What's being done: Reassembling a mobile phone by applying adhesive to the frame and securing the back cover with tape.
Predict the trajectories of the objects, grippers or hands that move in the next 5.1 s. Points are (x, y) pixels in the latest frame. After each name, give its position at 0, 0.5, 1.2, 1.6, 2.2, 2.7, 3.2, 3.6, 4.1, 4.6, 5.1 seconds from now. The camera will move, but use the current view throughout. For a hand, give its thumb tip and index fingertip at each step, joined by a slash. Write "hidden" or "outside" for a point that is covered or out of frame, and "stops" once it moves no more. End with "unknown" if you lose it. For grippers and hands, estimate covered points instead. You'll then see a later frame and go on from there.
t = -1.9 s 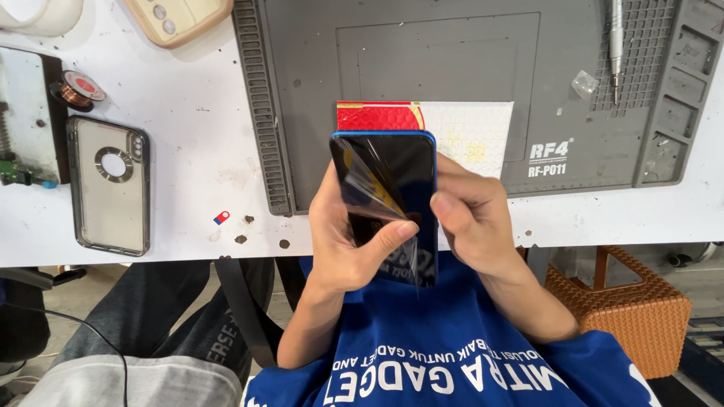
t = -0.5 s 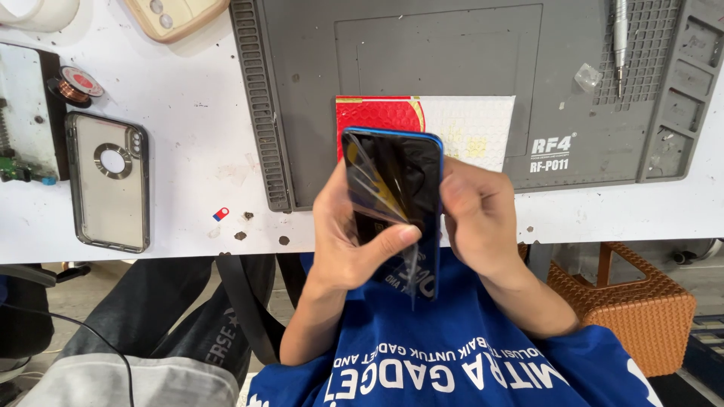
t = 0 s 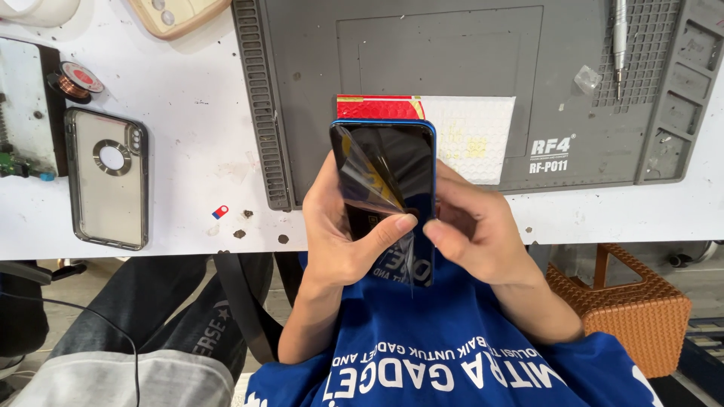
blue smartphone with clear screen film: (387, 200) (391, 200) (386, 188) (375, 181) (353, 179) (361, 179) (371, 180) (366, 172) (376, 160) (366, 150) (361, 156)
left hand: (417, 214)/(389, 158) (423, 217)/(393, 160) (415, 202)/(384, 150) (398, 197)/(357, 142) (421, 218)/(334, 149) (421, 199)/(343, 161) (405, 206)/(348, 162) (400, 189)/(328, 134) (410, 179)/(358, 121) (400, 167)/(339, 104) (387, 177)/(332, 117)
right hand: (419, 224)/(398, 178) (420, 255)/(405, 175) (429, 239)/(417, 167) (430, 223)/(410, 163) (429, 238)/(419, 194) (432, 239)/(428, 202) (443, 235)/(432, 197) (433, 200)/(423, 213) (414, 169)/(412, 195) (418, 188)/(405, 185) (420, 239)/(404, 181)

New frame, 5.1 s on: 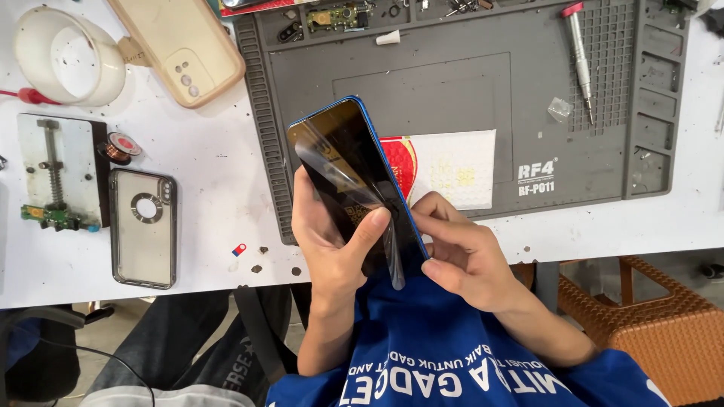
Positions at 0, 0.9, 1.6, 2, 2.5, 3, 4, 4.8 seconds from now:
blue smartphone with clear screen film: (360, 190) (361, 211) (352, 209) (349, 207) (339, 201) (339, 197) (338, 199) (349, 194)
left hand: (384, 208)/(331, 158) (386, 232)/(342, 176) (377, 233)/(329, 178) (378, 229)/(324, 173) (369, 224)/(311, 170) (366, 218)/(312, 169) (374, 219)/(312, 174) (381, 214)/(319, 166)
right hand: (420, 263)/(402, 210) (421, 286)/(404, 229) (423, 294)/(401, 228) (422, 262)/(402, 226) (418, 272)/(401, 223) (419, 277)/(401, 218) (416, 251)/(405, 220) (415, 238)/(410, 218)

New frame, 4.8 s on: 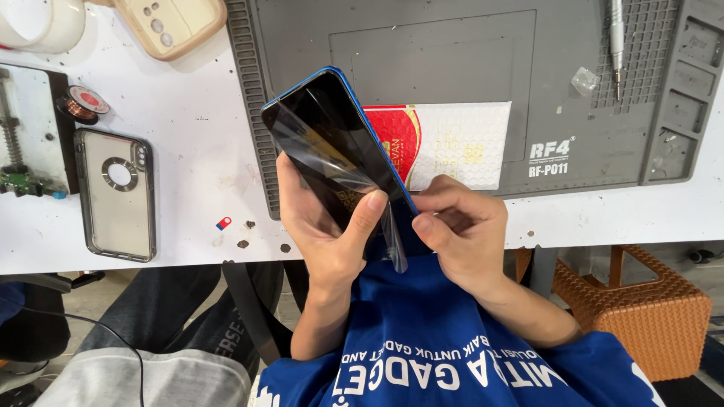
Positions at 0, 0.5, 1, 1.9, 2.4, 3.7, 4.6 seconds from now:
blue smartphone with clear screen film: (344, 167) (349, 176) (352, 178) (357, 180) (362, 182) (364, 188) (383, 194)
left hand: (379, 191)/(312, 134) (384, 200)/(322, 144) (388, 206)/(328, 148) (383, 202)/(330, 145) (391, 207)/(336, 145) (393, 207)/(341, 145) (414, 218)/(362, 149)
right hand: (415, 218)/(409, 196) (417, 229)/(411, 206) (421, 226)/(412, 206) (407, 225)/(400, 198) (413, 218)/(404, 199) (409, 211)/(408, 201) (427, 187)/(432, 207)

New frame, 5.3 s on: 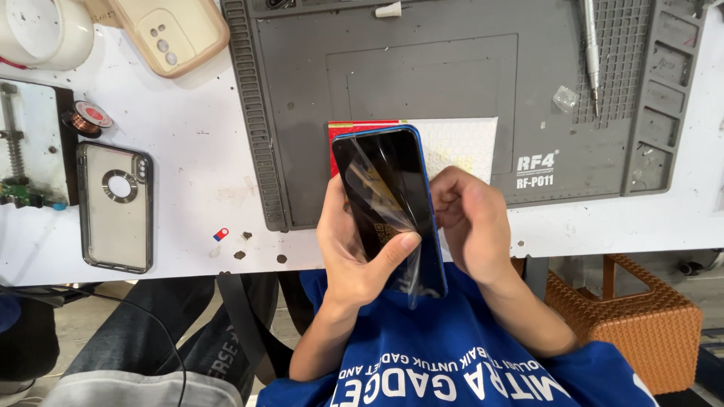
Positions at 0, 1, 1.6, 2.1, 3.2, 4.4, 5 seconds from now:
blue smartphone with clear screen film: (391, 211) (387, 210) (388, 202) (385, 205) (388, 211) (377, 216) (373, 207)
left hand: (415, 232)/(372, 167) (415, 228)/(375, 164) (411, 224)/(373, 159) (405, 229)/(379, 157) (409, 239)/(380, 168) (411, 244)/(359, 187) (408, 235)/(360, 182)
right hand: (471, 182)/(425, 204) (431, 215)/(412, 210) (410, 295)/(395, 182) (407, 284)/(391, 199) (428, 229)/(399, 216) (435, 243)/(413, 228) (428, 230)/(412, 209)

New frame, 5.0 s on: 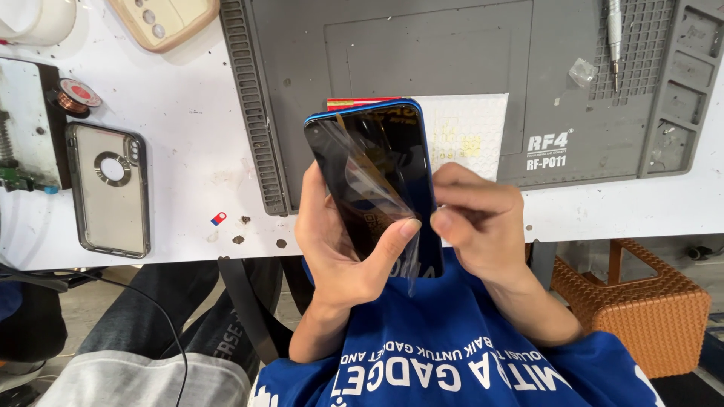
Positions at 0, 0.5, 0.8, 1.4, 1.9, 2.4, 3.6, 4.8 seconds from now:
blue smartphone with clear screen film: (377, 189) (385, 186) (372, 183) (367, 173) (382, 191) (403, 223) (421, 215) (379, 139)
left hand: (414, 219)/(363, 162) (418, 214)/(372, 154) (404, 207)/(355, 140) (397, 191)/(358, 147) (410, 216)/(375, 155) (422, 252)/(398, 165) (444, 239)/(411, 170) (406, 152)/(369, 108)
right hand: (435, 214)/(419, 191) (433, 183)/(439, 211) (431, 235)/(414, 182) (430, 251)/(420, 181) (425, 225)/(420, 165) (448, 177)/(420, 129) (481, 128)/(440, 134) (438, 247)/(433, 151)

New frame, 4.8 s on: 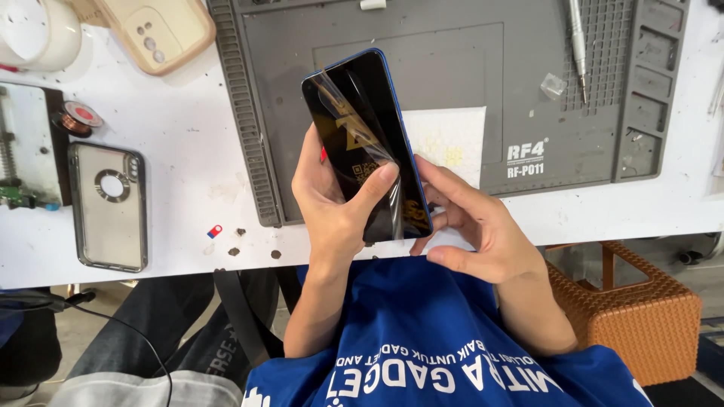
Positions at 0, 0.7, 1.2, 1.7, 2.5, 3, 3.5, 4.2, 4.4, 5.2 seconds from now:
blue smartphone with clear screen film: (368, 150) (360, 137) (362, 144) (386, 176) (360, 188) (350, 190) (355, 186) (356, 184) (327, 171) (277, 216)
left hand: (393, 161)/(357, 122) (374, 144)/(355, 115) (368, 152)/(361, 121) (409, 206)/(367, 131) (365, 212)/(334, 144) (365, 208)/(339, 136) (376, 212)/(333, 135) (383, 202)/(345, 153) (345, 176)/(303, 149) (289, 221)/(251, 194)
right hand: (426, 251)/(419, 161) (401, 252)/(405, 155) (406, 239)/(396, 169) (434, 164)/(434, 132) (408, 231)/(405, 173) (379, 288)/(388, 201) (402, 261)/(402, 194) (400, 222)/(393, 200) (400, 252)/(379, 193) (371, 231)/(352, 171)

